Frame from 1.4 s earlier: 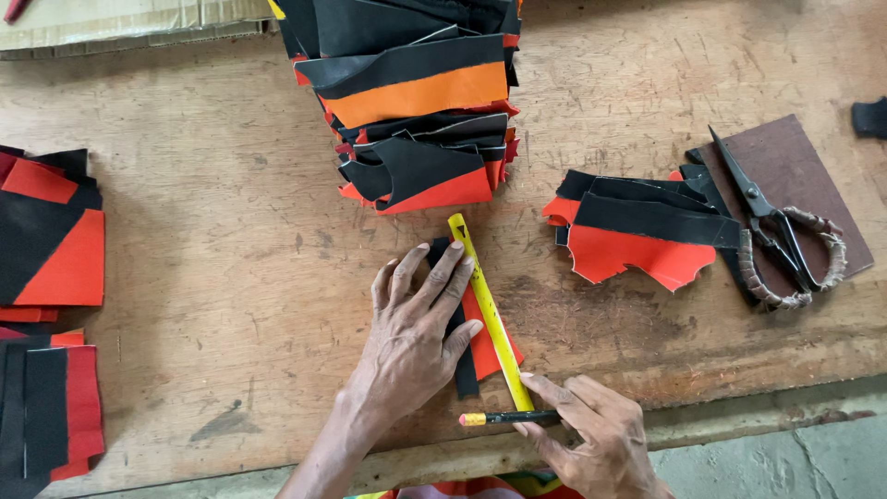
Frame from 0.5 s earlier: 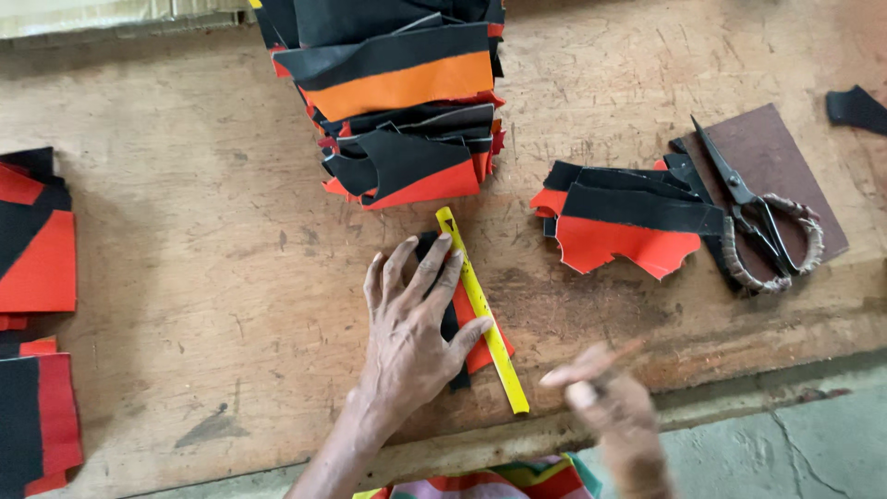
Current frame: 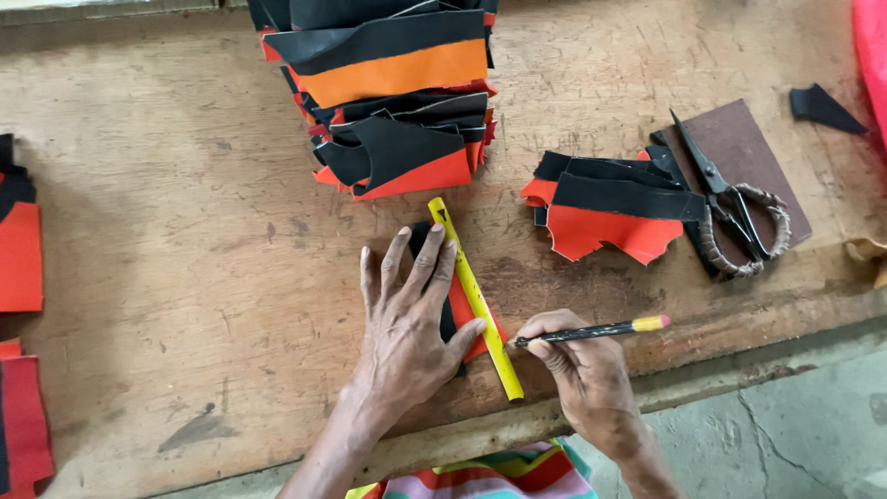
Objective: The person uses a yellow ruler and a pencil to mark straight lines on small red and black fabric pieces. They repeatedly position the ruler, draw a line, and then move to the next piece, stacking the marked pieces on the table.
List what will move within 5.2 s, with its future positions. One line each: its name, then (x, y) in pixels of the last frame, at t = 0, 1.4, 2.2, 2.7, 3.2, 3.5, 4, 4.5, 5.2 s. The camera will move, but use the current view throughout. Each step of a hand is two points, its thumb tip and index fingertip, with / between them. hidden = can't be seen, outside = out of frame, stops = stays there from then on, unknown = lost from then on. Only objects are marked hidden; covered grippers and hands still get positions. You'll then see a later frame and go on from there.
yellow ruler: (475, 299) (505, 274) (527, 263) (529, 266) (541, 275) (547, 273) (497, 310) (491, 322) (498, 316)
black pencil with eraser: (589, 331) (530, 305) (561, 313) (577, 318) (589, 316) (593, 317) (554, 363) (514, 396) (511, 398)
long red and black fabric strip: (455, 308) (457, 295) (457, 295) (433, 304) (435, 297) stops
left hand: (482, 329)/(450, 243) (452, 306)/(423, 227) (424, 267)/(396, 217) (399, 294)/(363, 247) (445, 336)/(422, 250) (313, 262)/(323, 233) (399, 302)/(393, 268) (477, 319)/(471, 272) (485, 320)/(479, 266)
right hand: (532, 344)/(529, 333) (540, 347)/(554, 325) (571, 331)/(579, 320) (574, 331)/(578, 325) (584, 330)/(585, 323) (588, 332)/(589, 325) (549, 374)/(547, 358) (516, 434)/(531, 365) (515, 427)/(532, 361)

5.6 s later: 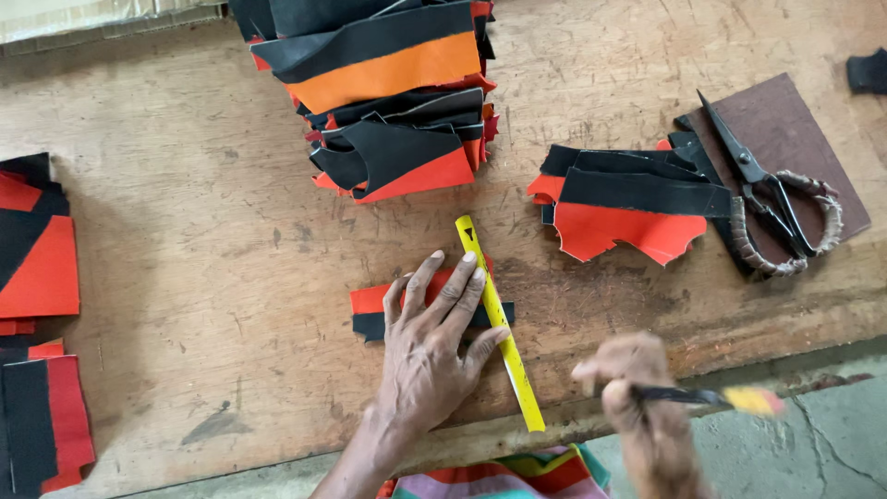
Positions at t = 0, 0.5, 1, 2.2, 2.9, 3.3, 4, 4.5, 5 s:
yellow ruler: (500, 323) (497, 322) (490, 322) (486, 327) (542, 289) (549, 295) (547, 290) (535, 289) (518, 289)
black pencil with eraser: (686, 396) (596, 303) (578, 307) (580, 311) (535, 344) (546, 371) (596, 379) (576, 370) (562, 357)
long red and black fabric strip: (432, 302) (430, 303) (420, 306) (416, 307) (437, 371) (412, 324) (404, 336) (413, 333) (423, 319)
left hand: (503, 335)/(476, 272) (499, 334)/(474, 269) (494, 338)/(469, 272) (488, 340)/(463, 274) (446, 344)/(420, 286) (374, 302)/(345, 294) (343, 342)/(323, 341) (363, 353)/(346, 318) (374, 329)/(353, 288)
right hand: (606, 390)/(578, 377) (525, 320)/(528, 304) (510, 314)/(517, 299) (541, 341)/(540, 337) (549, 383)/(563, 347) (560, 419)/(570, 347) (619, 385)/(626, 356) (600, 381)/(604, 352) (579, 390)/(584, 349)

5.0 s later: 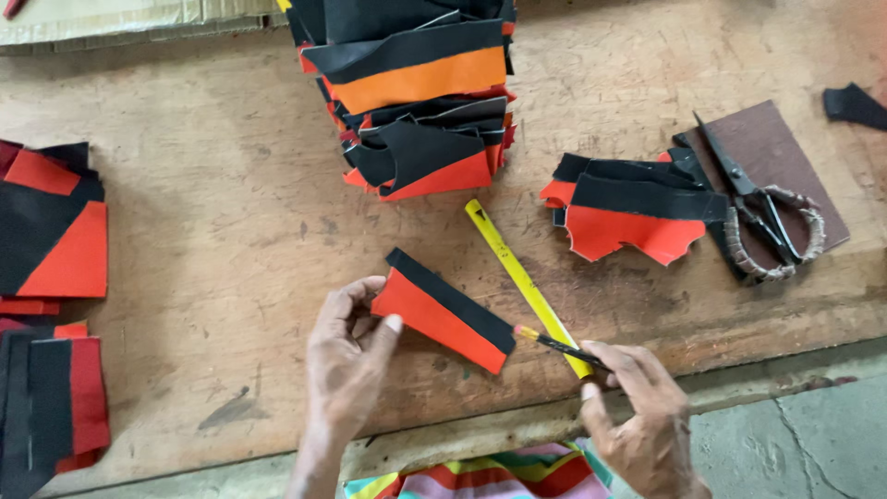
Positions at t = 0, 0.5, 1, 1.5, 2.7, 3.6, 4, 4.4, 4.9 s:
yellow ruler: (529, 288) (528, 301) (516, 299) (516, 289) (523, 295) (535, 275) (547, 284) (544, 289) (556, 279)
black pencil with eraser: (571, 351) (573, 369) (556, 358) (547, 377) (579, 351) (582, 350) (602, 320) (607, 315) (622, 306)
long red and black fabric strip: (443, 310) (561, 209) (632, 197) stops
notched red and black fabric piece: (423, 159) (423, 159) (423, 159) (420, 159) (466, 295) (471, 297) (458, 323) (460, 326) (478, 311)
left hand: (395, 322)/(376, 284) (516, 236)/(515, 213) (507, 298)/(503, 267) (425, 169)/(428, 138) (466, 237)/(464, 216) (477, 230)/(477, 194) (441, 325)/(420, 296) (468, 324)/(470, 252) (454, 308)/(446, 253)
right hand: (587, 383)/(592, 342) (570, 370)/(580, 343) (568, 371)/(577, 337) (571, 382)/(569, 354) (575, 374)/(589, 344) (581, 363)/(600, 352) (599, 347)/(603, 343) (603, 346)/(599, 338) (612, 339)/(611, 331)

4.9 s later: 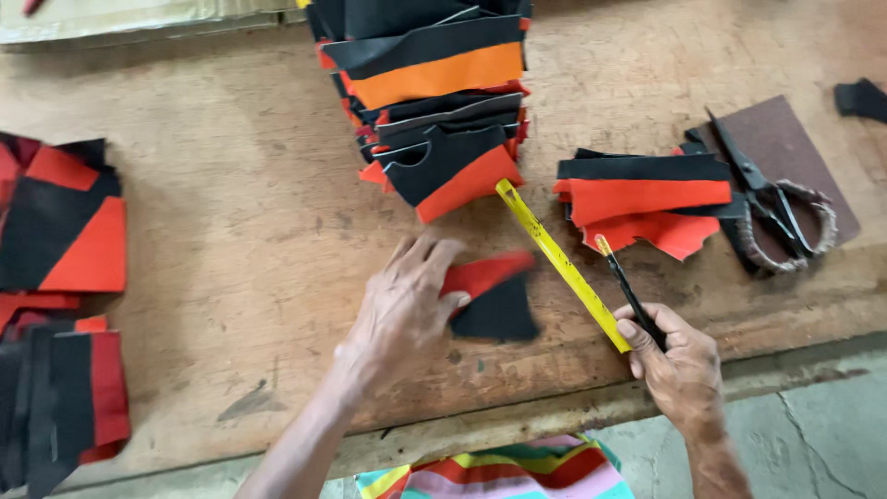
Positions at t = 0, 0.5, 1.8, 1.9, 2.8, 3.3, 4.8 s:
notched red and black fabric piece: (488, 295) (482, 302) (482, 302) (482, 302) (496, 315) (499, 312) (467, 286)
left hand: (464, 292)/(456, 238) (401, 289)/(408, 285) (428, 313)/(419, 294) (428, 313)/(419, 294) (463, 338)/(449, 301) (503, 343)/(448, 294) (453, 313)/(424, 253)

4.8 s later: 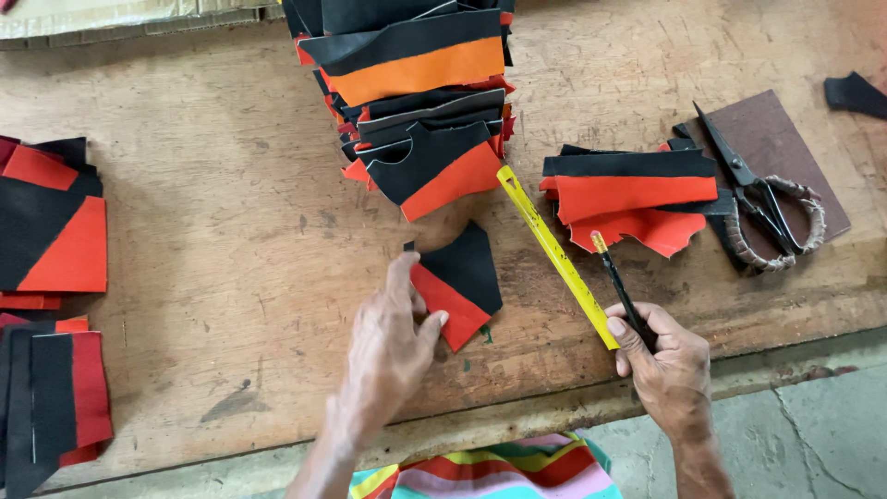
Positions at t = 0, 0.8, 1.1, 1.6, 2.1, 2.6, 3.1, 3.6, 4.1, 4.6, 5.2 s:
yellow ruler: (559, 258) (499, 324) (512, 337) (496, 330) (496, 325) (498, 324) (501, 323) (502, 320) (500, 321) (501, 321) (494, 324)
black pencil with eraser: (622, 291) (540, 365) (535, 381) (519, 370) (513, 391) (516, 395) (514, 397) (625, 365) (629, 354) (636, 319) (548, 229)
notched red and black fabric piece: (456, 286) (456, 300) (464, 295) (463, 303) (463, 299) (465, 298) (466, 295) (467, 295) (466, 297) (467, 296) (459, 298)
left hand: (441, 313)/(412, 252) (480, 340)/(485, 285) (477, 331)/(474, 290) (466, 330)/(476, 286) (485, 328)/(481, 270) (489, 329)/(480, 270) (490, 328)/(484, 267) (491, 327)/(486, 265) (493, 328)/(484, 266) (495, 328)/(486, 267) (489, 329)/(478, 263)
right hand: (610, 323)/(607, 314) (534, 399)/(533, 394) (529, 403)/(548, 379) (505, 416)/(535, 381) (511, 432)/(530, 374) (515, 431)/(532, 372) (515, 429)/(532, 370) (613, 396)/(597, 386) (577, 362)/(543, 364) (572, 325)/(562, 310) (496, 243)/(499, 237)

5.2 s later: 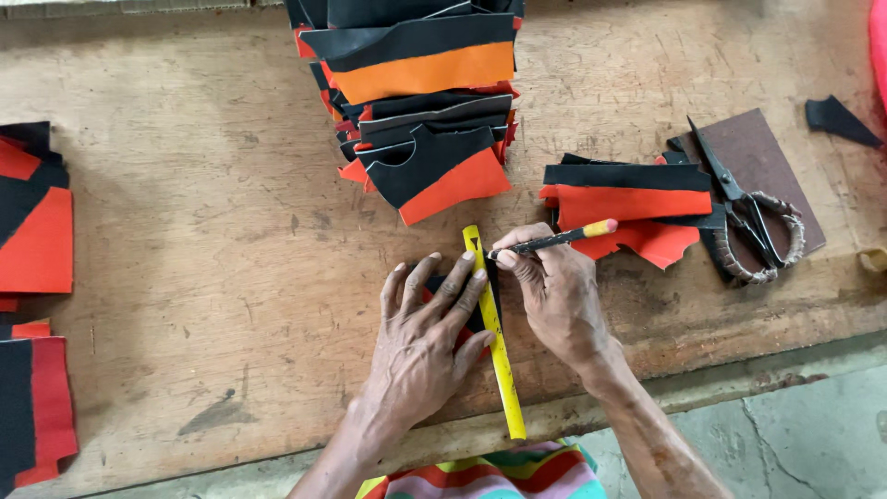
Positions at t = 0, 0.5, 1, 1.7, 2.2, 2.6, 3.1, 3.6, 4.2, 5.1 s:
yellow ruler: (495, 333) (492, 330) (490, 333) (512, 332) (495, 327) (459, 348) stops
black pencil with eraser: (553, 240) (538, 222) (543, 422) (569, 373) (562, 399) (474, 423) (475, 418) (473, 419) (474, 419) (560, 355)
notched red and black fabric piece: (459, 305) (457, 306) (455, 308) (441, 275) (434, 329) (440, 330) (439, 326) (440, 327) (441, 327) (434, 322)
left hand: (489, 337)/(479, 270) (485, 336)/(477, 272) (486, 347)/(474, 275) (452, 333)/(372, 252) (412, 379)/(403, 284) (452, 360)/(437, 289) (455, 360)/(449, 290) (455, 362)/(449, 291) (455, 359)/(448, 292) (457, 357)/(442, 288)
right hand: (500, 252)/(502, 246) (497, 241)/(499, 240) (519, 403)/(532, 388) (571, 420)/(587, 384) (543, 433)/(560, 402) (479, 456)/(496, 418) (474, 456)/(494, 416) (473, 458)/(491, 418) (471, 459)/(493, 416) (495, 357)/(500, 344)

